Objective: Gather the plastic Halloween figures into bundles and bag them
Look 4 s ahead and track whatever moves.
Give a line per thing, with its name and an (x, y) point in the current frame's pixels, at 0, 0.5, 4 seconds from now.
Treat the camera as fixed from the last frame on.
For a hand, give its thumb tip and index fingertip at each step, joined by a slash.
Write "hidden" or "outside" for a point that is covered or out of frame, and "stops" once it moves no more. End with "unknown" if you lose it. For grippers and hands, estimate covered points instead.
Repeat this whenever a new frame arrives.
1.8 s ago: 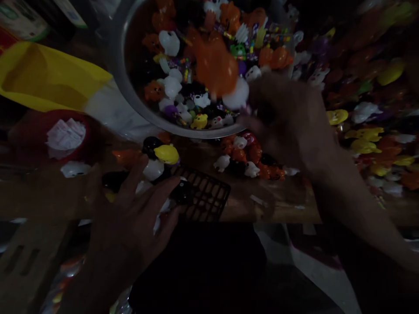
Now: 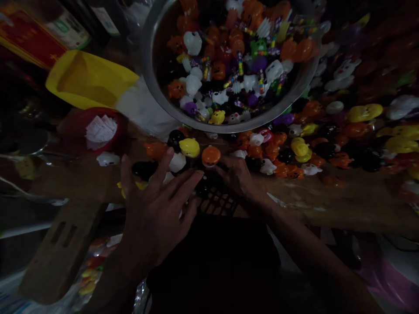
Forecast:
left hand: (196, 193)/(205, 175) (199, 197)/(215, 172) (200, 221)/(212, 208)
right hand: (208, 165)/(207, 169) (209, 169)/(207, 173) (179, 185)/(180, 189)

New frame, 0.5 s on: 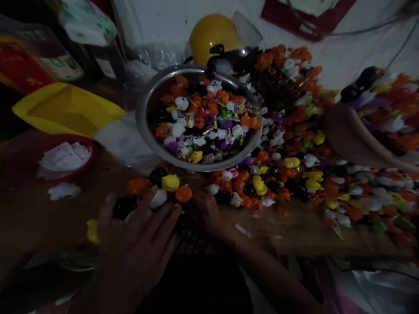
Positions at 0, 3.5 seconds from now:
left hand: (171, 230)/(189, 204) (169, 258)/(183, 241)
right hand: (182, 200)/(180, 204) (156, 218)/(156, 222)

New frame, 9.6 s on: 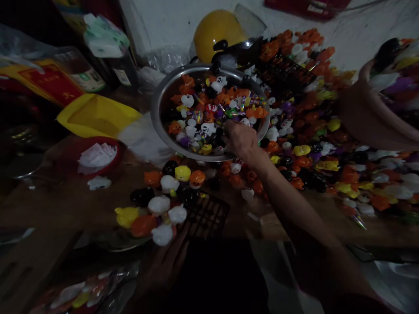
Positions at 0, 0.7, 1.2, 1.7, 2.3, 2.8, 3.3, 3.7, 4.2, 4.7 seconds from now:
white ghost figure: hidden (218, 206) (194, 200) (187, 210) hidden hidden hidden hidden (187, 206) (187, 206)
orange Halloween figure: hidden hidden hidden hidden hidden hidden hidden hidden (207, 206) (205, 219)
right hand: (227, 138)/(225, 133) (216, 217)/(213, 217) (205, 214)/(201, 210) (201, 212)/(198, 209) (185, 212)/(182, 205) (187, 214)/(182, 212) (243, 122)/(238, 120) (238, 116)/(234, 122) (226, 197)/(229, 196) (223, 220)/(219, 218)

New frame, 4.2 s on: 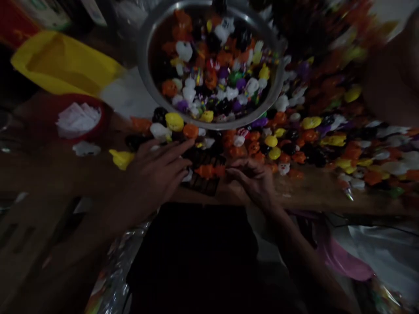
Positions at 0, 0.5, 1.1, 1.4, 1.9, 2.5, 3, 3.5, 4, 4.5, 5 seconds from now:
orange Halloween figure: (209, 172) (204, 189) (197, 178) (194, 176) (188, 180) hidden hidden (179, 183) stops
white skull figure: hidden hidden hidden hidden hidden hidden hidden (209, 170) (215, 161) (202, 154) (204, 154)
left hand: (185, 166)/(190, 165) (185, 167)/(191, 163) (180, 163)/(188, 163) (179, 161)/(185, 161) (179, 161)/(186, 164) (194, 169)/(189, 165) (191, 170)/(188, 160) (188, 173)/(188, 156) (184, 176)/(182, 166) (184, 174)/(181, 165) (181, 177)/(178, 169)
right hand: (229, 166)/(231, 165) (222, 190)/(219, 188) (190, 183)/(190, 183) (184, 182)/(186, 182) (183, 187)/(184, 188) (231, 93)/(227, 99) (224, 81)/(228, 83) (213, 180)/(215, 183) (203, 170)/(201, 170) (194, 166)/(193, 162) (188, 166)/(187, 166)

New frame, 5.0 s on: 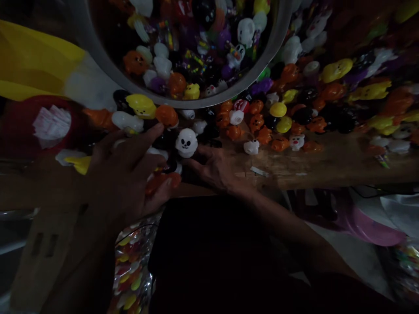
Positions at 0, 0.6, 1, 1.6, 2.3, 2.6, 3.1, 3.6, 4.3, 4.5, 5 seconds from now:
white skull figure: (187, 142) (177, 160) (175, 169) stops
orange figure with black base: hidden hidden hidden hidden (201, 145) (198, 147) (198, 147) (205, 126) (164, 92) (142, 74) (186, 146)
left hand: (169, 174)/(165, 165) (174, 171)/(182, 141) (184, 155)/(189, 147) (184, 158)/(186, 150) (179, 176)/(187, 161) (173, 178)/(185, 161) (177, 177)/(182, 163) (177, 175)/(188, 163) (169, 173)/(171, 159) (166, 170)/(167, 154) (162, 178)/(172, 158)
right hand: (179, 158)/(180, 157) (183, 167)/(185, 168) (190, 169)/(185, 173) (192, 58)/(183, 70) (226, 152)/(222, 143) (229, 153)/(216, 150) (222, 156)/(216, 154) (217, 148)/(213, 147) unknown

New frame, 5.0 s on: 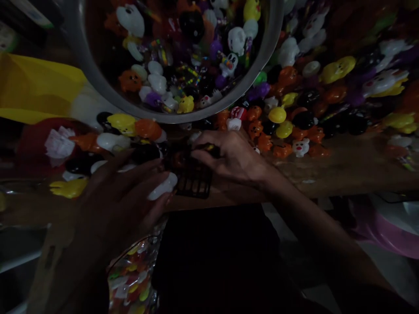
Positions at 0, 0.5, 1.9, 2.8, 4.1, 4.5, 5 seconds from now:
white skull figure with purple base: hidden hidden (183, 139) (182, 138) hidden hidden (163, 176)
left hand: (158, 193)/(166, 173) (167, 185)/(174, 163) (164, 184)/(167, 168) (162, 185)/(163, 160) (177, 171)/(175, 145) (162, 178)/(174, 158) (154, 189)/(167, 169)
right hand: (193, 153)/(189, 153) (177, 162)/(165, 166) (196, 162)/(190, 159) (180, 158)/(179, 161) (178, 81)/(183, 78) (189, 70)/(194, 80) (203, 152)/(203, 153)

